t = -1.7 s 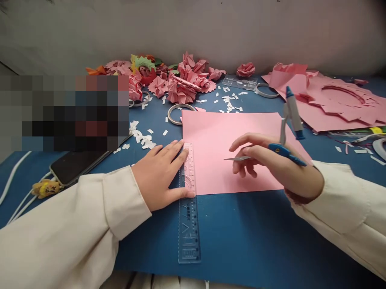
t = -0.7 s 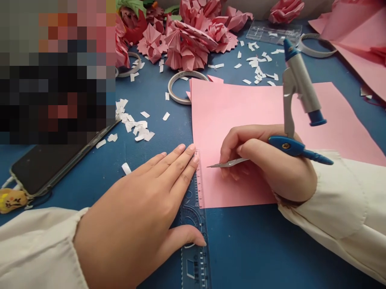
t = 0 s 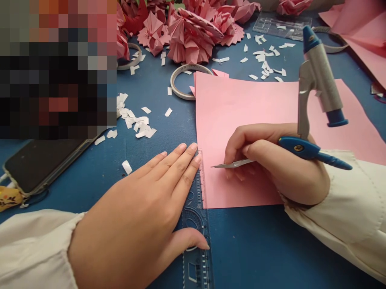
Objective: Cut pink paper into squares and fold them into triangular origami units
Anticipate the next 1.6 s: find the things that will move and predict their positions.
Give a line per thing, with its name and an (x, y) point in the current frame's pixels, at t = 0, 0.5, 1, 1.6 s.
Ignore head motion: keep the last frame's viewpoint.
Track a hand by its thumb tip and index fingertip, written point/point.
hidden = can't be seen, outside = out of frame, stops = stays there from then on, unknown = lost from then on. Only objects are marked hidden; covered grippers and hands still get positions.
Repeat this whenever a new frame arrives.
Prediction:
blue and silver drawing compass: (302, 142) (300, 143) (291, 146) (278, 143)
left hand: (209, 225)/(201, 161) (198, 234)/(200, 163) (203, 231)/(202, 160) (209, 231)/(200, 162)
right hand: (236, 153)/(231, 170) (234, 151)/(230, 169) (230, 148)/(223, 166) (221, 147)/(222, 162)

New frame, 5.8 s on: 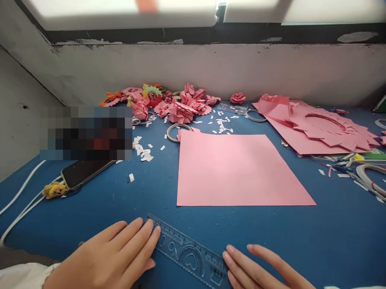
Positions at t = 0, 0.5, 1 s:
clear plastic ruler: (187, 252) (222, 174) (215, 173)
right hand: outside/(220, 269) (272, 186)/(256, 175) (258, 180)/(245, 174)

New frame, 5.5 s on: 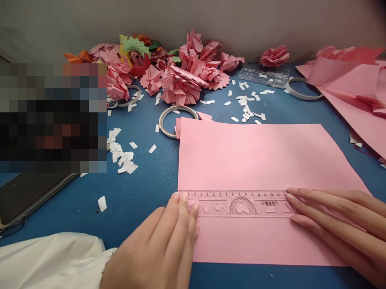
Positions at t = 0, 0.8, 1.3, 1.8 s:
clear plastic ruler: (238, 205) (232, 208) (217, 206) (202, 205)
pink paper sheet: (265, 183) (265, 183) (265, 183) (278, 181)
left hand: (185, 231)/(196, 220) (196, 220)/(193, 217) (196, 224)/(193, 214) (195, 224)/(193, 219)
right hand: (310, 218)/(291, 201) (297, 260)/(257, 220) (181, 173)/(190, 180) (267, 225)/(239, 219)

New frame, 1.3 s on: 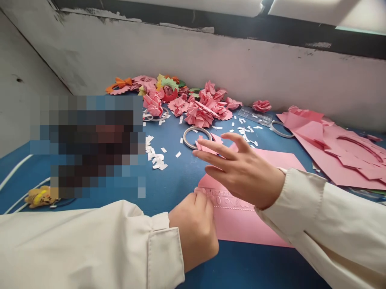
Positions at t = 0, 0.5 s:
clear plastic ruler: (228, 201) (217, 198)
pink paper sheet: (262, 165) (271, 178)
right hand: (211, 166)/(212, 176) (265, 202)/(246, 205)

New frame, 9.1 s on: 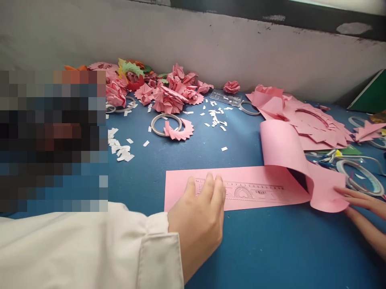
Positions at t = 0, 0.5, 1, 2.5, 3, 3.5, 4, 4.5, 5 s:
clear plastic ruler: (238, 192) (226, 190) (213, 181) (260, 216) (262, 211) (262, 207) (263, 206) (263, 206) (265, 210)
pink paper sheet: hidden (268, 156) hidden (211, 146) (215, 143) stops
left hand: (218, 208)/(216, 192) (185, 207)/(194, 191) (195, 192)/(204, 183) (260, 224)/(261, 205) (269, 224)/(263, 193) (269, 218)/(262, 195) (271, 218)/(260, 196) (272, 220)/(260, 196) (279, 220)/(260, 195)

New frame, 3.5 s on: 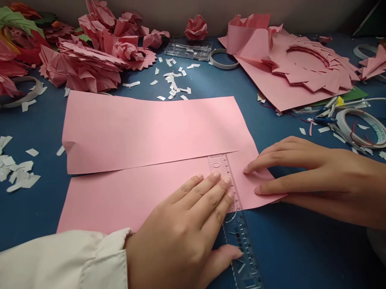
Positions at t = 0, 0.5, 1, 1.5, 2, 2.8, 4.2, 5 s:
clear plastic ruler: (233, 218) (234, 216) (234, 216) (235, 226) (235, 233) (178, 264) (177, 225) (175, 230)
pink paper sheet: (163, 132) (163, 132) (163, 132) (161, 134) (152, 131) (168, 126) stops
pink paper strip: hidden hidden hidden hidden (124, 218) (124, 218) (157, 188) (152, 190)
left hand: (241, 240)/(235, 195) (243, 240)/(232, 197) (244, 244)/(233, 197) (252, 252)/(232, 197) (238, 249)/(236, 206) outside/(185, 222) (170, 274)/(182, 217) (170, 263)/(181, 216)
right hand: (274, 186)/(261, 198) (270, 187)/(255, 197) (268, 185)/(253, 194) (254, 185)/(254, 192) (212, 115)/(213, 109) (234, 225)/(206, 164) (233, 209)/(211, 196) (233, 205)/(204, 179)

